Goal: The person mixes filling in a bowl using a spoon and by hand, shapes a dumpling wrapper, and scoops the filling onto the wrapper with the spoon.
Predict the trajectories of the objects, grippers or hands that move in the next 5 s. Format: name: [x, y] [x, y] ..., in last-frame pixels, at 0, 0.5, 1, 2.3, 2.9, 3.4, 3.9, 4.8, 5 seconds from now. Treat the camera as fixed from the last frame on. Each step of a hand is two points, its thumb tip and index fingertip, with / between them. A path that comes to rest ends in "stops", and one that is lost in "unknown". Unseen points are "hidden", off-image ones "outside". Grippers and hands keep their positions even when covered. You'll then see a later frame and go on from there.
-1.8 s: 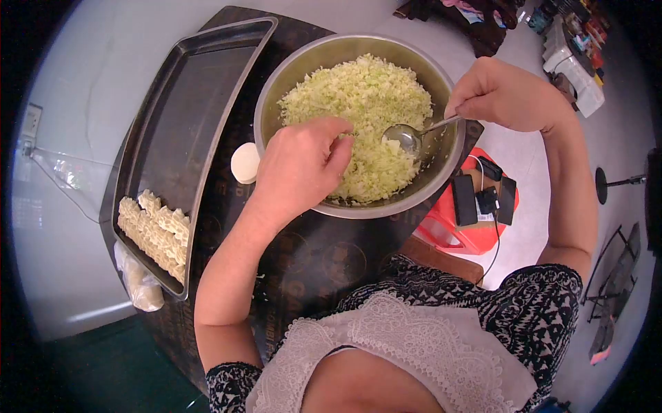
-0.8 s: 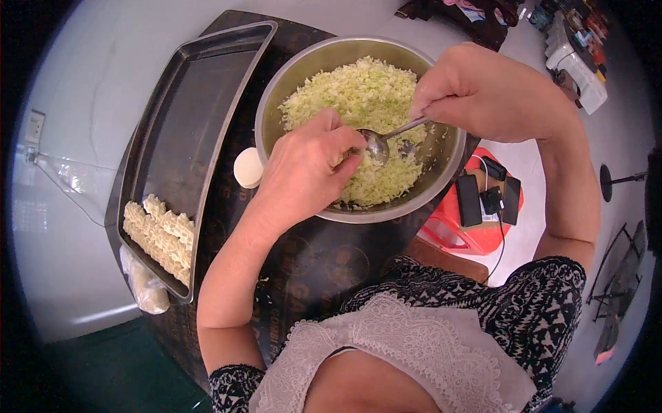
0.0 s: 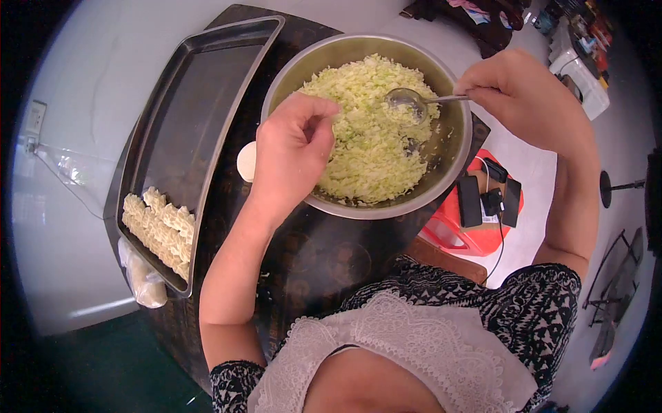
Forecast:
metal spoon: [424, 101] [429, 113] [415, 115] [371, 134] [408, 113] [372, 135] [382, 132] [399, 144] [415, 161]
pale cabbage chunk: hidden hidden hidden hidden hidden [351, 152] [360, 151] [326, 111] [323, 108]
left hand: [323, 127]/[330, 111] [330, 133]/[336, 126] [330, 128]/[334, 118] [279, 102]/[282, 90] [304, 108]/[309, 100] [322, 125]/[330, 121] [340, 157]/[346, 141] [327, 122]/[319, 116] [324, 116]/[316, 113]
right hand: [471, 92]/[465, 88] [472, 105]/[463, 102] [463, 114]/[455, 110] [432, 125]/[422, 126] [469, 112]/[456, 105] [419, 119]/[404, 117] [432, 119]/[422, 122] [462, 146]/[447, 139] [479, 145]/[461, 138]

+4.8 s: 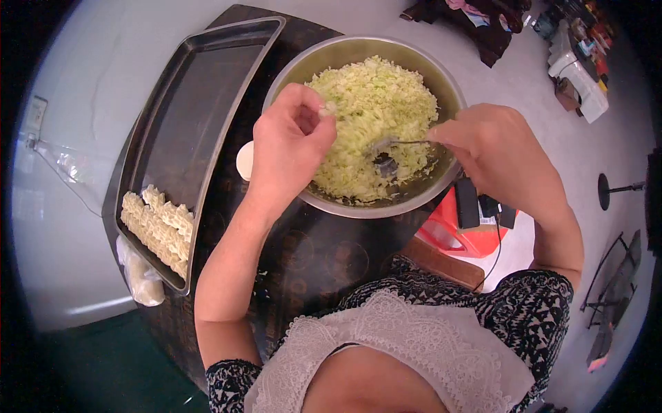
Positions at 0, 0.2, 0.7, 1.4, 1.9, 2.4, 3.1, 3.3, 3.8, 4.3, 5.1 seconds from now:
metal spoon: [398, 142] [415, 158] [389, 135] [391, 135] [494, 155] stops
pale cabbage chunk: [327, 109] [324, 107] [330, 108] [343, 110] [348, 107] [346, 114] [335, 115] [331, 112] [344, 120] [339, 109] [333, 118]
left hand: [327, 120]/[320, 115] [325, 114]/[318, 111] [326, 114]/[324, 111] [328, 121]/[332, 110] [339, 120]/[343, 106] [337, 122]/[344, 108] [336, 126]/[337, 117] [335, 122]/[334, 114] [341, 130]/[343, 119] [331, 117]/[337, 111] [334, 124]/[340, 115]
right hand: [460, 145]/[446, 138] [477, 144]/[460, 137] [452, 140]/[440, 134] [418, 133]/[406, 115] [361, 115]/[369, 110] [361, 120]/[363, 124] [361, 109]/[368, 103] [362, 113]/[362, 110] [364, 121]/[365, 119] [358, 115]/[364, 129] [347, 115]/[358, 134]

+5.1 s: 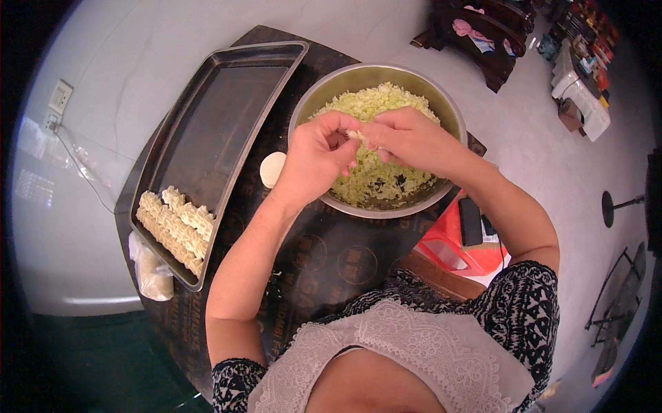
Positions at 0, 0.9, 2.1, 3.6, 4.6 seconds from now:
left hand: [355, 141]/[360, 134] [353, 140]/[355, 133] [350, 142]/[350, 137] [347, 130]/[344, 128] [346, 138]/[343, 138]
right hand: [367, 133]/[375, 151] [361, 131]/[377, 149] [363, 149]/[372, 146] [366, 132]/[367, 133] [363, 133]/[367, 130]

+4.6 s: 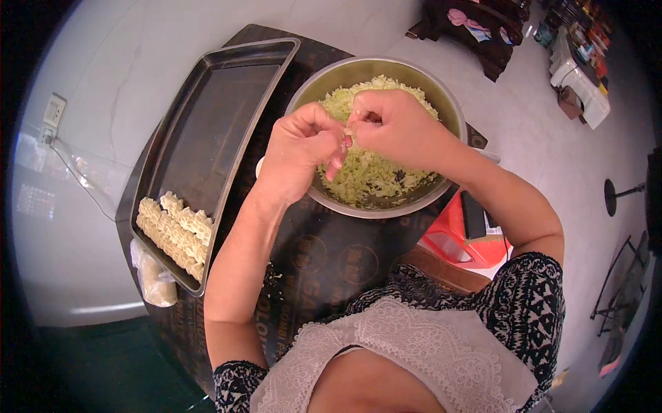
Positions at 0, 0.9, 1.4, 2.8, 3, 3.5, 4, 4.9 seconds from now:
pale cabbage chunk: [348, 133] [342, 143] [350, 130] [361, 136] [362, 125] [358, 132] [357, 127] hidden
left hand: [339, 135]/[336, 136] [341, 129]/[340, 133] [344, 131]/[343, 132] [335, 116]/[341, 117] [349, 124]/[352, 125] [352, 135]/[352, 131] [351, 135]/[352, 130] [345, 134]/[345, 127]
right hand: [357, 130]/[361, 126] [349, 144]/[356, 130] [372, 133]/[379, 131] [369, 139]/[365, 133] [374, 123]/[369, 116] [367, 129]/[364, 125] [364, 125]/[364, 121] [393, 162]/[410, 158]

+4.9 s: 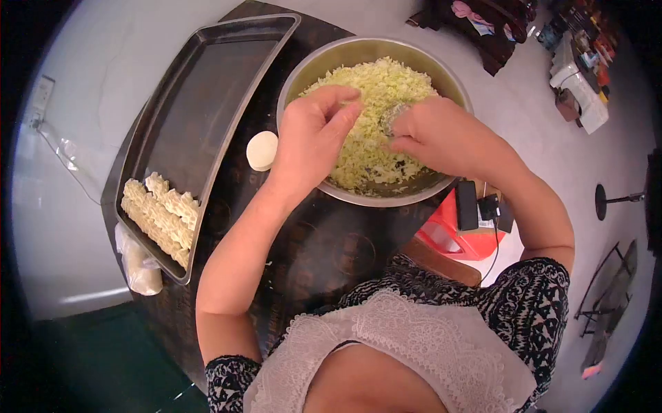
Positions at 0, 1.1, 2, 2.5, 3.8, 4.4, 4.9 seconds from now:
left hand: [349, 114]/[349, 106] [345, 95]/[360, 96] [354, 111]/[357, 104] [355, 124]/[354, 124] [349, 116]/[351, 111] [347, 120]/[348, 117] [346, 118]/[345, 115]
right hand: [398, 147]/[416, 145] [360, 119]/[372, 122] [365, 113]/[373, 110] [371, 125]/[379, 119] [361, 120]/[372, 110] [360, 129]/[370, 115] [366, 121]/[367, 123]

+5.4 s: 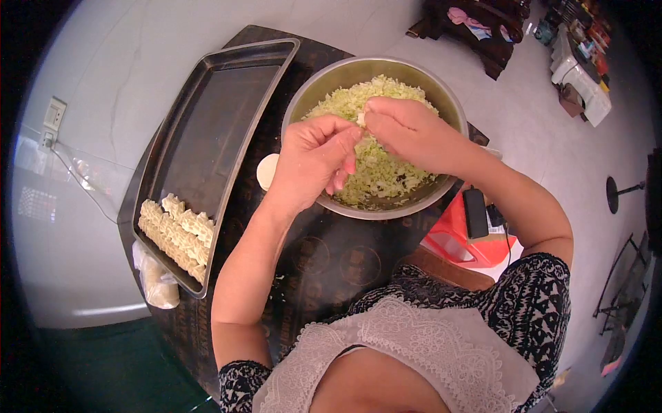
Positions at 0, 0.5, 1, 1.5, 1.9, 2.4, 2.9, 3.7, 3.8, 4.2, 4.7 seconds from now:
pale cabbage chunk: [362, 120] [355, 129] [352, 130] [351, 132] [352, 135] [352, 137] [353, 140] [351, 135] [350, 135] [345, 134] [347, 128]
left hand: [355, 138]/[357, 142] [350, 134]/[351, 133] [352, 134]/[352, 129] [346, 133]/[344, 130] [347, 143]/[348, 140] [348, 145]/[348, 141] [349, 147]/[347, 142] [347, 145]/[348, 140] [346, 146]/[347, 140] [340, 140]/[342, 135] [341, 134]/[340, 129]
right hand: [370, 121]/[380, 138] [362, 143]/[371, 134] [359, 136]/[369, 131] [358, 144]/[370, 133] [351, 154]/[365, 140] [351, 152]/[357, 136] [360, 152]/[368, 139] [361, 140]/[366, 135] [358, 141]/[365, 138] [352, 141]/[362, 136] [352, 127]/[357, 131]

